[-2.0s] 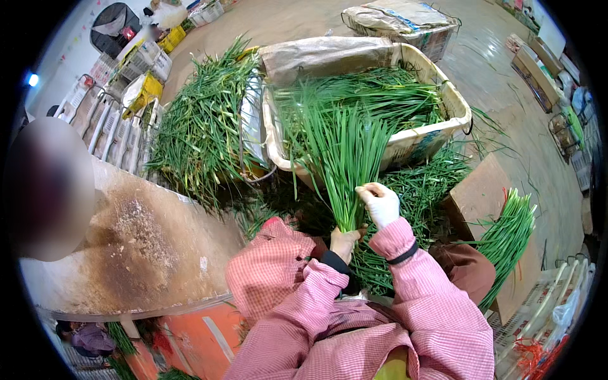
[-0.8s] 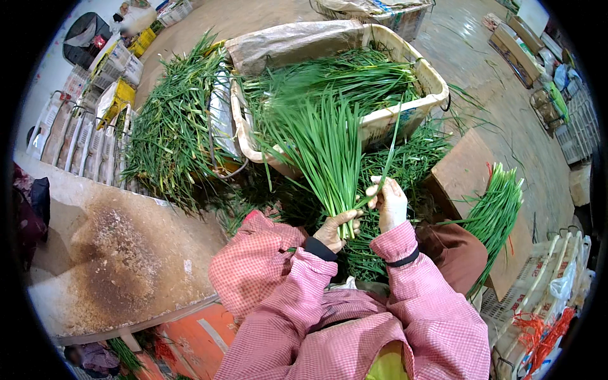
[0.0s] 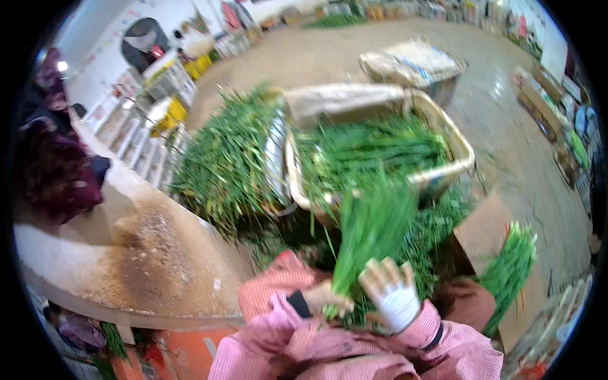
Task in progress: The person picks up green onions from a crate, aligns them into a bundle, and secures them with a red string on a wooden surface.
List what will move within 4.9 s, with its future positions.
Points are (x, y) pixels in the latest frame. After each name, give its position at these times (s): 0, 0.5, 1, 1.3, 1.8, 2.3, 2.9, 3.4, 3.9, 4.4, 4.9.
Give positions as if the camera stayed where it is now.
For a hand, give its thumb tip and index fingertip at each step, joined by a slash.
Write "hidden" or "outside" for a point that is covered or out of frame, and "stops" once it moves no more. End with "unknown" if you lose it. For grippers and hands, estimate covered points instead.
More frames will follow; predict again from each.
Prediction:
handful of green onions: (366, 237) (290, 288) (263, 261) (263, 304) (280, 304) (286, 319) (248, 280) (269, 293) (299, 289) (306, 280) (342, 286)
left hand: (352, 307)/(357, 298) (245, 298)/(284, 294) (293, 309)/(292, 283) (271, 344)/(278, 329) (281, 332)/(283, 314) (285, 352)/(293, 337) (268, 281)/(254, 264) (278, 308)/(279, 273) (312, 305)/(316, 285) (327, 290)/(327, 281) (290, 286)/(281, 264)
right hand: (374, 310)/(370, 278) (315, 298)/(304, 270) (243, 264)/(253, 225) (337, 191)/(328, 189) (297, 267)/(296, 245) (341, 245)/(341, 234) (322, 281)/(315, 234) (305, 320)/(306, 287) (309, 278)/(305, 275) (319, 328)/(335, 274) (354, 325)/(334, 307)

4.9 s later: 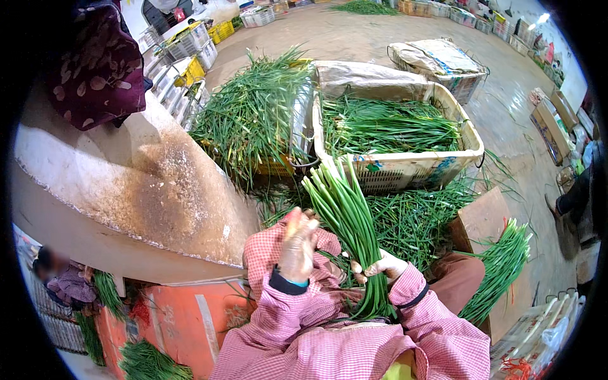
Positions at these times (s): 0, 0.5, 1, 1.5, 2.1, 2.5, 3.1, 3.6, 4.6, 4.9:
handful of green onions: (359, 233) (362, 232) (363, 230) (348, 226) (359, 202) (544, 262) (512, 252) (500, 260) (504, 265) (504, 265)
stack of trimmed green onions: (501, 263) (501, 263) (501, 263) (501, 263) (501, 263) (501, 263) (501, 263) (518, 260) (512, 275) (511, 274)
left hand: (312, 225)/(301, 206) (293, 188)/(289, 180) (280, 192)/(279, 192) (326, 213)/(342, 202) (363, 200)/(372, 183) (521, 198)/(504, 178) (509, 264)/(503, 227) (505, 265)/(500, 235) stops
right hand: (368, 273)/(348, 255) (377, 273)/(354, 255) (380, 271)/(357, 255) (362, 262)/(364, 236) (352, 253)/(389, 202) (520, 274)/(534, 263) (490, 270)/(506, 272) (512, 264)/(504, 264) (522, 257)/(519, 257) (538, 268)/(535, 269)

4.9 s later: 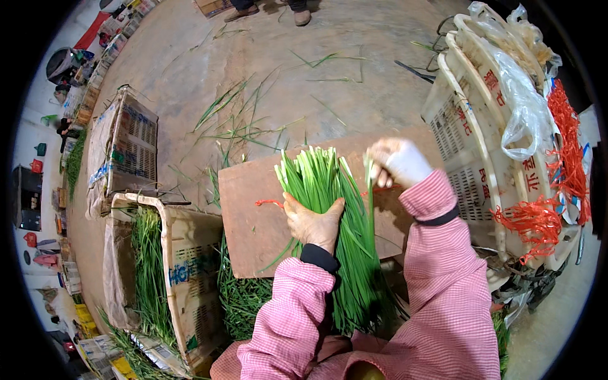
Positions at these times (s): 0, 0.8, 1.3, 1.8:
handful of green onions: (334, 214) (335, 220) (334, 224) (321, 232)
stack of trimmed green onions: (351, 228) (351, 230) (353, 233) (334, 233)
red string: (272, 202) (272, 202) (377, 187) (349, 177)
left hand: (339, 201)/(283, 195) (344, 202)/(286, 197) (345, 201)/(281, 199) (275, 204)/(270, 204)
right hand: (372, 140)/(371, 150) (410, 162)/(413, 168) (384, 168)/(386, 172) (343, 182)/(339, 181)

